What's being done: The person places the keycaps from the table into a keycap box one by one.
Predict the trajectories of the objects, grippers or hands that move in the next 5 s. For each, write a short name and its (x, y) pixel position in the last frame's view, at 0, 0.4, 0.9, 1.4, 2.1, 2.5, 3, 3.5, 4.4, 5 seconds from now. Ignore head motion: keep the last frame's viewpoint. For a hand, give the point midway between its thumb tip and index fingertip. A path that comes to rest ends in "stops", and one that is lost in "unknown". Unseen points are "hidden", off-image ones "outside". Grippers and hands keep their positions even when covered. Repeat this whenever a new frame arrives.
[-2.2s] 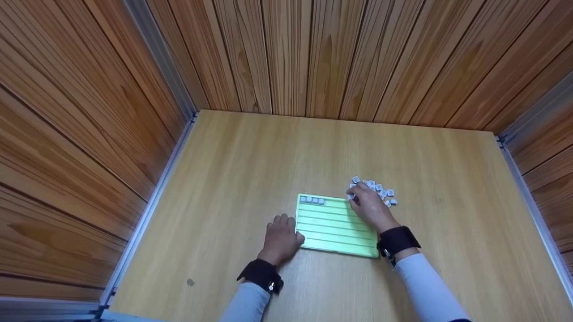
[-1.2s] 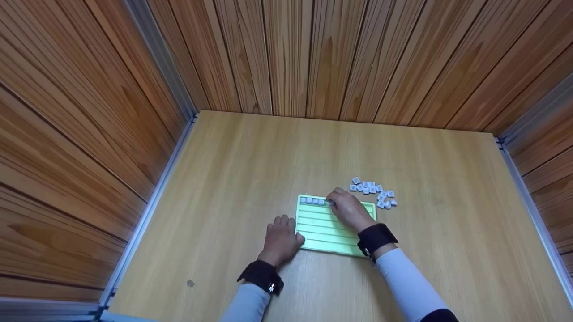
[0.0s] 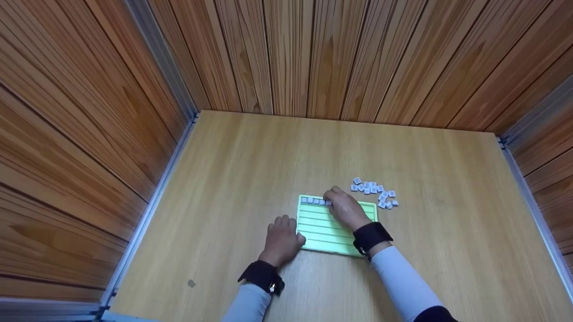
small white keycap: (395, 203) (395, 203) (395, 203) (395, 203) (395, 203) (395, 203) (396, 205) (393, 202) (368, 197) (345, 200)
right hand: (331, 204) (333, 204) (349, 200) (367, 196) (395, 201) (397, 203) (398, 206) (396, 203) (367, 198) (346, 201)

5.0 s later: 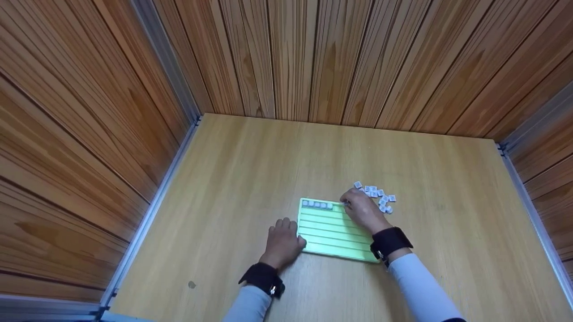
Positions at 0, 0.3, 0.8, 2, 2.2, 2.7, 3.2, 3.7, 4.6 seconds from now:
right hand: (347, 205) (342, 207) (339, 208) (339, 209) (340, 208) (340, 208) (349, 205) (377, 201) (393, 208)

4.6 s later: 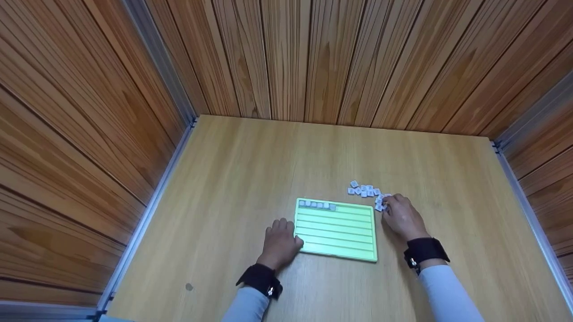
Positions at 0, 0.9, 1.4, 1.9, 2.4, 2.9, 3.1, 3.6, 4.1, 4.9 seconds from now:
small white keycap: (385, 207) (385, 205) (377, 199) (362, 198) (346, 205) (339, 207) stops
right hand: (389, 207) (389, 205) (379, 199) (361, 199) (347, 206) (343, 209) (343, 208) (341, 207) (346, 204) (375, 205)

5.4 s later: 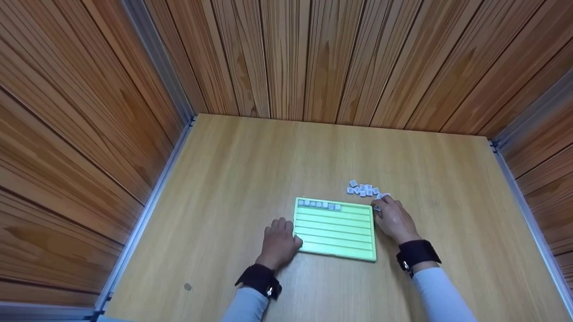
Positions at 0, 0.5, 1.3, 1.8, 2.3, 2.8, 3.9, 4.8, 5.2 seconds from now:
small white keycap: (377, 208) (378, 208) (378, 205) (368, 205) (357, 204) (346, 206) stops
right hand: (378, 211) (381, 211) (380, 206) (369, 205) (358, 205) (348, 206) (346, 209) (366, 200) (373, 201)

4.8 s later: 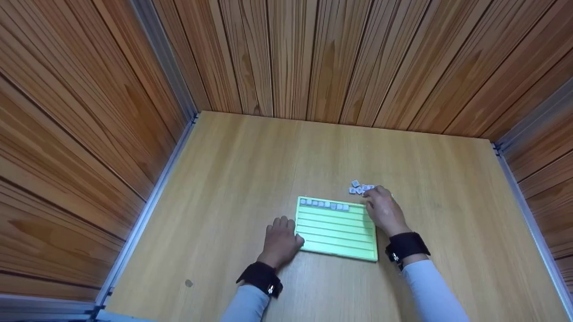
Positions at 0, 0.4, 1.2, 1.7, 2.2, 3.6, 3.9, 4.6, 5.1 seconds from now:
small white keycap: hidden hidden (378, 203) (379, 203) (380, 201) (373, 203) (371, 201) (359, 204) (352, 206)
right hand: (368, 200) (375, 201) (377, 203) (381, 206) (380, 201) (376, 204) (373, 203) (361, 205) (355, 207)

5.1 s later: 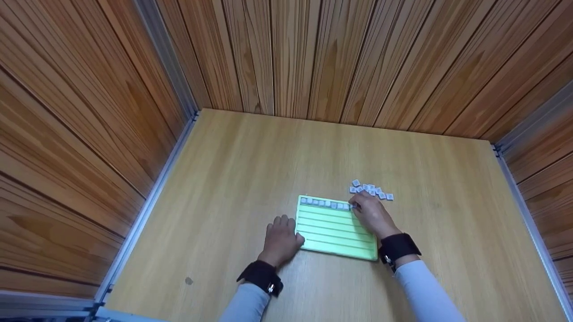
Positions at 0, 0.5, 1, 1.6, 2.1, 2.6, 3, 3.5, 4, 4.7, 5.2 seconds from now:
small white keycap: (389, 196) (389, 196) (389, 196) (389, 196) (389, 196) (389, 196) (389, 196) (389, 196) (390, 199) (380, 200) (378, 199)
right hand: (355, 207) (355, 208) (354, 209) (366, 202) (380, 200) (391, 198) (393, 198) (389, 197) (391, 202) (381, 202) (380, 200)

